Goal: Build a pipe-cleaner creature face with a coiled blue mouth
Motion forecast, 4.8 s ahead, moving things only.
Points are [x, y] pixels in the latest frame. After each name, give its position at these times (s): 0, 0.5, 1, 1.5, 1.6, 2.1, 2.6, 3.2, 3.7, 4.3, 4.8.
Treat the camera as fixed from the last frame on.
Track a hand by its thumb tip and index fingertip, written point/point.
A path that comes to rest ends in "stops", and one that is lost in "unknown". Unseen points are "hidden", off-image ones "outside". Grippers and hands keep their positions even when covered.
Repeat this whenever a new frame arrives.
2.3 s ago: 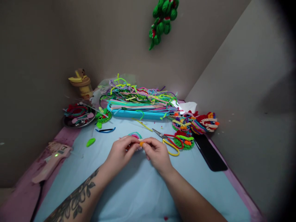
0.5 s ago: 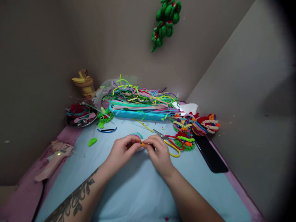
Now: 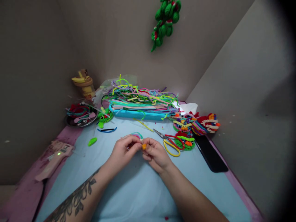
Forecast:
orange pipe cleaner coil: [144, 147] [141, 141] [142, 142] [143, 144] [143, 144] [142, 140] [142, 141] [141, 142] [142, 142] [144, 144] [143, 141]
right hand: [145, 145]/[144, 146] [146, 141]/[145, 140] [143, 143]/[142, 143] [144, 143]/[144, 143] [143, 144]/[142, 144] [144, 142]/[143, 139] [145, 142]/[142, 141] [142, 144]/[139, 144] [143, 140]/[142, 142] stops

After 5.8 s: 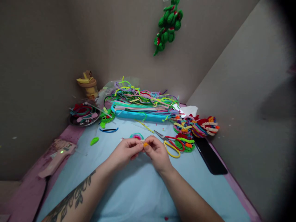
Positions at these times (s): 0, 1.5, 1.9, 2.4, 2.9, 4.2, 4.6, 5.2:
orange pipe cleaner coil: [145, 145] [145, 142] [145, 142] [144, 141] [145, 142] [134, 143] [134, 145] [130, 138]
left hand: [145, 145]/[143, 152] [140, 145]/[142, 144] [140, 143]/[142, 142] [139, 142]/[138, 143] [140, 144]/[142, 143] [129, 144]/[130, 147] [128, 146]/[128, 149] [125, 139]/[126, 142]
right hand: [144, 145]/[144, 146] [147, 145]/[147, 138] [148, 144]/[148, 144] [148, 144]/[147, 138] [146, 142]/[146, 143] [149, 140]/[147, 136] [149, 140]/[147, 137] [173, 130]/[170, 128]

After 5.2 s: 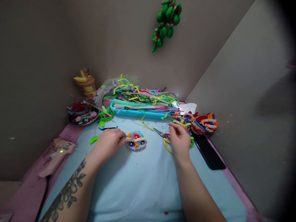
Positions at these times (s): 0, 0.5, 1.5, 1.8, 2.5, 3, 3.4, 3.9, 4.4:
orange pipe cleaner coil: [129, 136] [126, 128] [102, 124] [107, 129] [107, 132] [121, 136] [123, 134] [125, 130] [135, 143]
red and yellow scissors: [166, 138] [167, 138] [89, 166] [90, 157] [88, 156] [140, 137] [162, 134] [165, 136] [165, 136]
left hand: [125, 137]/[125, 140] [123, 131]/[123, 133] [97, 129]/[97, 129] [100, 133]/[100, 135] [100, 135]/[100, 137] [103, 129]/[108, 130] [125, 135]/[128, 135] [124, 127]/[127, 134] [137, 138]/[132, 149]
right hand: [172, 128]/[169, 125] [170, 144]/[169, 139] [105, 149]/[105, 165] [105, 140]/[105, 156] [103, 139]/[107, 154] [141, 138]/[147, 137] [165, 139]/[165, 134] [154, 135]/[152, 131] [136, 145]/[134, 142]

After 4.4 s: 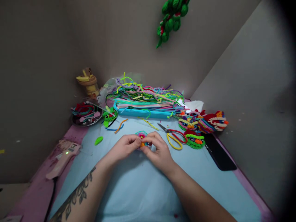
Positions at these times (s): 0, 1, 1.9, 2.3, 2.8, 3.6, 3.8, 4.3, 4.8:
left hand: [144, 140]/[139, 150] [145, 145]/[146, 148] [144, 138]/[144, 145] [145, 141]/[144, 145] [144, 138]/[145, 144] [144, 141]/[141, 149] [143, 141]/[143, 148] [146, 143]/[144, 149] [145, 140]/[143, 147]
right hand: [143, 146]/[141, 143] [144, 148]/[144, 144] [146, 141]/[144, 140] [147, 142]/[145, 143] [145, 143]/[144, 135] [144, 146]/[141, 142] [144, 145]/[143, 143] [146, 144]/[142, 143] [145, 143]/[142, 138]

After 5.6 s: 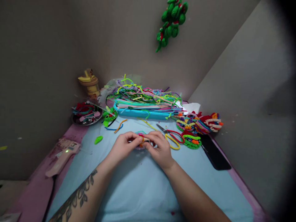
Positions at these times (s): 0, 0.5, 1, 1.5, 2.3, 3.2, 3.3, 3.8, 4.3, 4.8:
left hand: [145, 139]/[143, 143] [140, 136]/[139, 137] [137, 143]/[138, 143] [137, 142]/[137, 143] [140, 143]/[141, 143] [139, 138]/[140, 137] [134, 134]/[136, 131] [138, 140]/[140, 135] [139, 140]/[141, 138] [141, 153]/[136, 126]
right hand: [145, 142]/[142, 137] [149, 140]/[146, 138] [146, 145]/[142, 141] [148, 144]/[147, 143] [148, 143]/[144, 143] [150, 140]/[145, 137] [152, 139]/[147, 135] [147, 142]/[143, 139] [147, 141]/[143, 139] [146, 146]/[143, 136]

